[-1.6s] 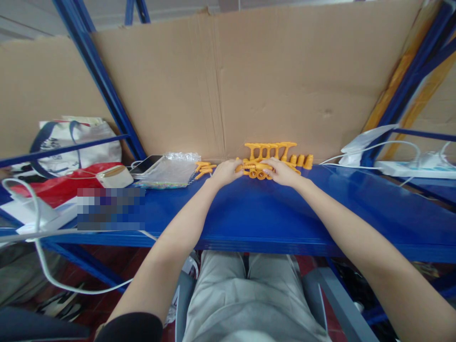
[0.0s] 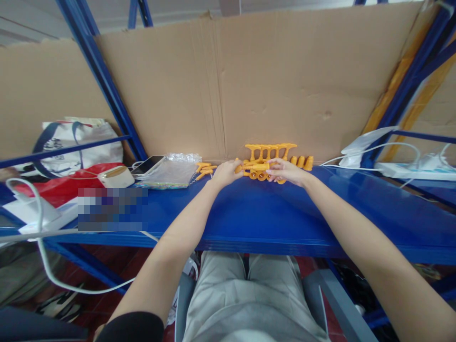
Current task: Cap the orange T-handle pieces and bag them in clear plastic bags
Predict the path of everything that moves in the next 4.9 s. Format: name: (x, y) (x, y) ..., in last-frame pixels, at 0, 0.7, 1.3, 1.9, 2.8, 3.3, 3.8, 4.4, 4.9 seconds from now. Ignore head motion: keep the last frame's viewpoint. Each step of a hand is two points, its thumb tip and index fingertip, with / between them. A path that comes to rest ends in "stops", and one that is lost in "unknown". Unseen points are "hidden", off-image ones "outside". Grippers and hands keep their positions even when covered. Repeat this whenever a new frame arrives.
orange T-handle corkscrew: (243, 167) (243, 167) (244, 167) (261, 156) (263, 160) (265, 163) (265, 165) hidden hidden
orange plastic cap: (261, 166) (262, 166) (261, 167) (277, 158) (272, 163) (272, 165) (270, 170) hidden hidden
orange T-handle corkscrew: (204, 172) (204, 172) (204, 172) (204, 172) hidden hidden hidden (219, 174) (221, 175)
left hand: (240, 171)/(241, 167) (244, 169)/(241, 166) (245, 169)/(242, 166) (223, 170)/(221, 164) (214, 177)/(211, 170) (214, 176)/(212, 170) (210, 174)/(209, 170) (219, 174)/(217, 169) (221, 173)/(220, 169)
right hand: (264, 170)/(265, 165) (263, 168)/(264, 164) (262, 166)/(263, 169) (273, 162)/(274, 154) (270, 166)/(269, 158) (273, 169)/(269, 161) (268, 171)/(267, 165) (292, 151)/(292, 143) unknown

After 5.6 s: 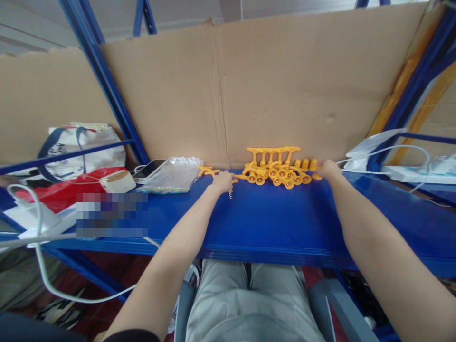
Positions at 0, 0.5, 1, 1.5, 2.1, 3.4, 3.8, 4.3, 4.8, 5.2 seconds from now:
orange T-handle corkscrew: (232, 183) (238, 186) (241, 175) (242, 171) stops
orange plastic cap: (317, 176) (318, 172) (312, 161) (272, 171) (266, 170) (263, 170) (262, 170) (262, 172) (263, 171) (265, 169)
left hand: (230, 183)/(235, 179) (229, 186)/(237, 185) (236, 176)/(240, 173) (238, 173)/(242, 169) (242, 175)/(243, 170) stops
right hand: (317, 171)/(316, 166) (309, 177)/(313, 175) (311, 166)/(313, 159) (274, 174)/(269, 169) (265, 174)/(261, 170) (264, 166)/(266, 173) (264, 167)/(266, 174) (265, 174)/(269, 170) (265, 168)/(269, 174) (266, 160)/(269, 173)

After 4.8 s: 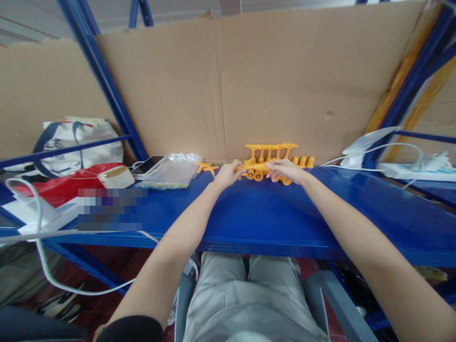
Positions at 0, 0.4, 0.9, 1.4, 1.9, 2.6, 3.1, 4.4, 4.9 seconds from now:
right hand: (263, 165)/(267, 170) (265, 157)/(267, 169) (265, 167)/(268, 165) (262, 164)/(265, 167) (265, 156)/(268, 172) (266, 156)/(267, 173) (265, 157)/(269, 171) (264, 158)/(269, 173) (263, 165)/(269, 170)

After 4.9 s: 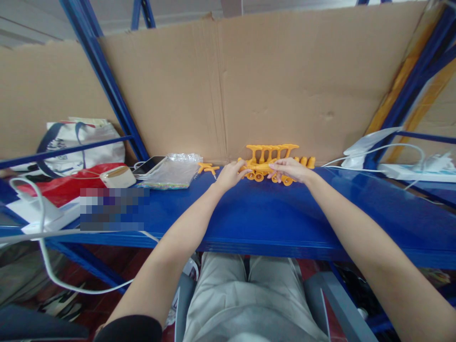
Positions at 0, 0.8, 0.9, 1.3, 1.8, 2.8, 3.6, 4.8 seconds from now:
orange T-handle corkscrew: (246, 167) (245, 168) (245, 168) (246, 168) (245, 168) (264, 163) (266, 167) hidden
orange plastic cap: (264, 168) (263, 168) (263, 169) (264, 169) (263, 168) (275, 165) (274, 171) hidden
orange T-handle corkscrew: (212, 169) (212, 169) (212, 169) (212, 169) (212, 169) (212, 170) (218, 174) (222, 176)
left hand: (249, 170)/(245, 168) (249, 171)/(244, 169) (249, 171)/(244, 169) (249, 172)/(245, 169) (249, 172)/(247, 165) (218, 176)/(216, 172) (219, 177)/(223, 175) (226, 177)/(222, 173)
right hand: (264, 165)/(270, 171) (264, 169)/(266, 170) (264, 169)/(265, 171) (264, 166)/(265, 172) (264, 164)/(266, 170) (270, 168)/(275, 162) (269, 173)/(272, 170) (289, 157)/(287, 155)

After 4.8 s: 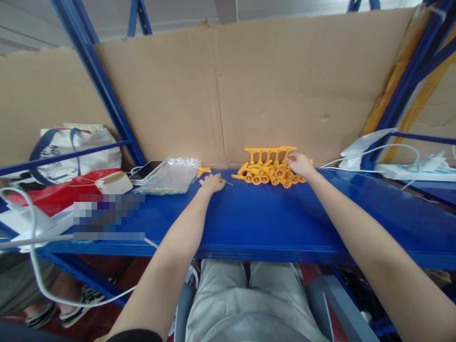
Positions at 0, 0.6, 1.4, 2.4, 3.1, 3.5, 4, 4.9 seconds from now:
orange T-handle corkscrew: (221, 180) (223, 181) (223, 181) (231, 184) (233, 176) (234, 171) (235, 172) (241, 172)
orange plastic cap: (292, 161) (295, 164) (300, 157) hidden (272, 172) (271, 171) (270, 171) (262, 172)
left hand: (224, 181)/(221, 176) (224, 181)/(220, 178) (224, 181)/(221, 178) (228, 186)/(230, 185) (232, 181)/(232, 177) (234, 176)/(234, 170) (235, 177)/(235, 170) (242, 178)/(242, 172)
right hand: (287, 159)/(285, 158) (298, 163)/(293, 157) (302, 157)/(304, 153) unknown

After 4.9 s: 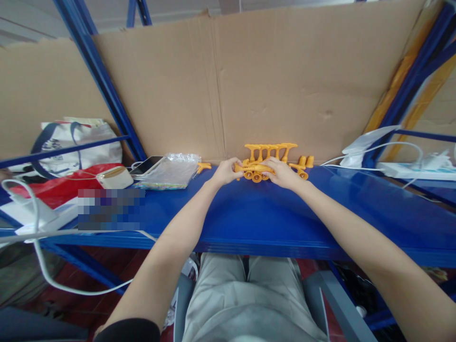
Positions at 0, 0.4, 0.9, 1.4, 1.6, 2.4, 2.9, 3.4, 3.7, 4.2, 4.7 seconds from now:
orange T-handle corkscrew: (241, 168) (241, 169) (241, 169) (241, 169) (241, 169) (243, 167) (242, 167) (250, 160) (268, 145) (281, 151) (279, 158)
orange plastic cap: (262, 168) (261, 167) (261, 167) (261, 167) (261, 167) (263, 167) (261, 167) (268, 158) (285, 147) (293, 154) (288, 162)
left hand: (242, 174)/(242, 168) (244, 173)/(240, 168) (244, 173)/(240, 168) (245, 172)/(240, 167) (245, 172)/(240, 166) (246, 171)/(242, 166) (246, 171)/(241, 166) (237, 164)/(233, 153) (211, 173)/(204, 165) (207, 175)/(203, 168) (211, 174)/(215, 173)
right hand: (263, 171)/(255, 166) (265, 169)/(262, 161) (264, 171)/(263, 163) (262, 166)/(264, 169) (263, 169)/(265, 166) (265, 162)/(267, 173) (264, 167)/(263, 167) (270, 155)/(274, 156) (283, 146)/(287, 144) (288, 158)/(291, 150) (284, 165)/(285, 158)

